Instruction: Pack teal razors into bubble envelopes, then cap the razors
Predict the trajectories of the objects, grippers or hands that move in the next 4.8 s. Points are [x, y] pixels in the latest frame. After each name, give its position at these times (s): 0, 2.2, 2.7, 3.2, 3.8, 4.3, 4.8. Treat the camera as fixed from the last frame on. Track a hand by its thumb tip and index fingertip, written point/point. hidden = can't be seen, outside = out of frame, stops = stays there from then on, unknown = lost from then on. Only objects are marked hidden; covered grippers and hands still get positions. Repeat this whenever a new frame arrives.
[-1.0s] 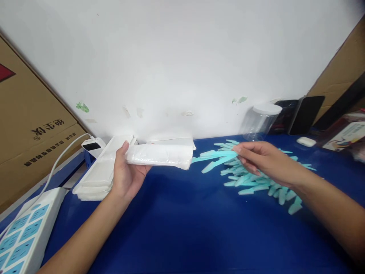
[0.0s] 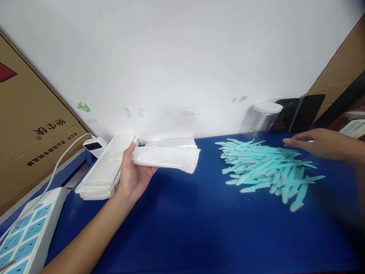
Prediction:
white bubble envelope: [166, 158] [104, 134] [92, 157] [111, 132] [112, 160] [111, 163] [114, 161]
left hand: [136, 141]/[148, 139] [87, 134]/[86, 130] [97, 141]/[101, 137] [106, 136]/[111, 130] [126, 149]/[116, 146] [131, 148]/[120, 142] unknown
right hand: [283, 139]/[289, 144] [271, 139]/[273, 140] [260, 138]/[265, 140] [258, 140]/[262, 140] [256, 142]/[259, 142] [254, 144]/[254, 143] [253, 145]/[253, 145]

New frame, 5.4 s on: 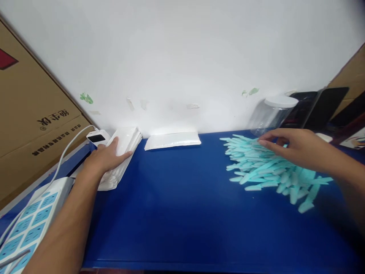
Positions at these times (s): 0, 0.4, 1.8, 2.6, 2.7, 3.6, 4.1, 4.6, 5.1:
white bubble envelope: [173, 140] [173, 140] [180, 141] [217, 207] [214, 208] [189, 168] [195, 162] [186, 162] [162, 171]
left hand: [132, 151]/[116, 138] [136, 148]/[120, 141] [159, 152]/[168, 150] [170, 148]/[192, 158] [170, 149]/[192, 157] [157, 144]/[166, 146] [171, 154]/[177, 150] [173, 162]/[164, 150] [180, 174]/[159, 136]
right hand: [259, 143]/[259, 144] [257, 144]/[257, 145] [238, 152]/[236, 158] [214, 185]/[201, 177] [214, 185]/[201, 179] [214, 180]/[216, 171] [224, 170]/[218, 171] [222, 164]/[216, 159] [209, 180]/[210, 186]

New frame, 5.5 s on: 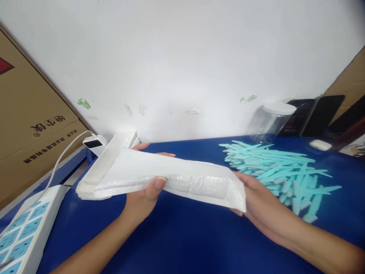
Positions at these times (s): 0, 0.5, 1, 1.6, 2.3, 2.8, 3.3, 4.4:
white bubble envelope: [171, 177] [165, 153] [170, 155] [169, 155] [166, 164] hidden hidden [164, 157]
bunch of teal razors: hidden [241, 153] [267, 155] [265, 157] hidden hidden hidden hidden
right hand: [216, 184]/[220, 187] [258, 138]/[264, 152] [275, 141]/[284, 155] [278, 146]/[290, 149] [216, 170]/[203, 170] [205, 191]/[203, 188] [205, 190]/[206, 190] [284, 136]/[300, 145]

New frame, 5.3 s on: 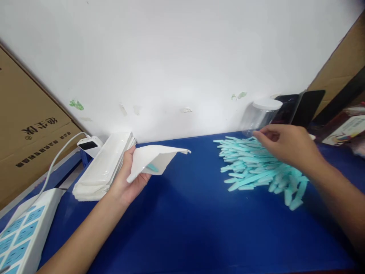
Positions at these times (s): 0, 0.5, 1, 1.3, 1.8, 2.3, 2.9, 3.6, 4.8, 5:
white bubble envelope: [154, 158] [141, 154] [147, 153] [142, 149] [109, 147] [106, 155] [101, 164] stops
teal razor: [152, 167] [186, 188] [246, 226] hidden hidden hidden hidden hidden hidden hidden
teal razor: hidden hidden hidden hidden hidden hidden hidden [272, 152] [192, 172] [201, 161]
clear razor cap: hidden hidden hidden hidden hidden hidden hidden hidden [177, 173] [165, 161]
left hand: [137, 147]/[143, 146] [115, 137]/[124, 129] [129, 145]/[127, 138] [119, 145]/[122, 137] [94, 135]/[104, 132] unknown
right hand: [253, 134]/[260, 140] [221, 154]/[210, 158] [200, 185]/[200, 203] [257, 140]/[239, 147] [244, 140]/[243, 144] [240, 144]/[240, 148] [249, 138]/[248, 141] [267, 157]/[271, 153] [211, 171]/[208, 174] [217, 161]/[217, 164]

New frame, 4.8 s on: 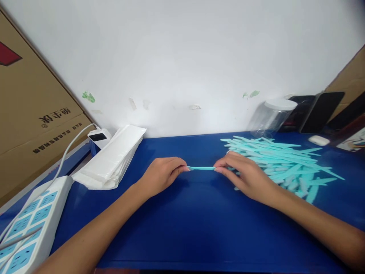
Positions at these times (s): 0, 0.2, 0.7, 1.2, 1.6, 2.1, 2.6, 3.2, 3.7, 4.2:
teal razor: [202, 168] [212, 158] [201, 154] [200, 151] stops
teal razor: hidden hidden hidden hidden hidden [216, 152] [194, 165] [199, 154] stops
clear razor cap: [186, 168] [174, 156] [156, 154] [154, 152] [154, 152] [153, 152] [153, 152] hidden hidden hidden
clear razor cap: hidden hidden hidden hidden hidden [206, 152] [179, 164] [155, 152] hidden hidden
left hand: [187, 169]/[187, 169] [173, 157]/[171, 159] [155, 153]/[154, 157] [153, 151]/[153, 153] [167, 156]/[168, 155] [186, 166]/[187, 158] [183, 164]/[179, 165] [155, 149]/[152, 154] [163, 152]/[162, 154] [167, 153]/[165, 156]
right hand: [219, 168]/[216, 171] [226, 159]/[225, 163] [210, 150]/[210, 154] [231, 137]/[229, 139] [255, 149]/[256, 151] [219, 151]/[220, 152] [203, 166]/[200, 165] [205, 150]/[203, 152] [252, 140]/[254, 140] [254, 139]/[258, 140]

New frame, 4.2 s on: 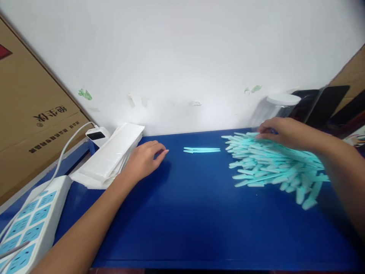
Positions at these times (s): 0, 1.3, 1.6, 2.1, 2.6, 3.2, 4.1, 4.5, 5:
teal razor: hidden hidden hidden hidden hidden [259, 141] [193, 165] [196, 158] [198, 155]
clear razor cap: hidden [157, 144] [152, 146] hidden hidden hidden [141, 159] stops
left hand: [167, 151]/[165, 154] [161, 144]/[156, 153] [153, 146]/[150, 152] [154, 147]/[155, 148] [166, 151]/[166, 152] [167, 152]/[167, 154] [203, 172]/[200, 168] [192, 159]/[190, 164] [181, 151]/[181, 152]
right hand: [256, 135]/[260, 136] [214, 154]/[216, 162] [210, 152]/[206, 155] [229, 139]/[227, 138] [253, 140]/[254, 141] [256, 142]/[258, 143] [209, 161]/[211, 165] [210, 157]/[212, 161] [214, 155]/[215, 159]

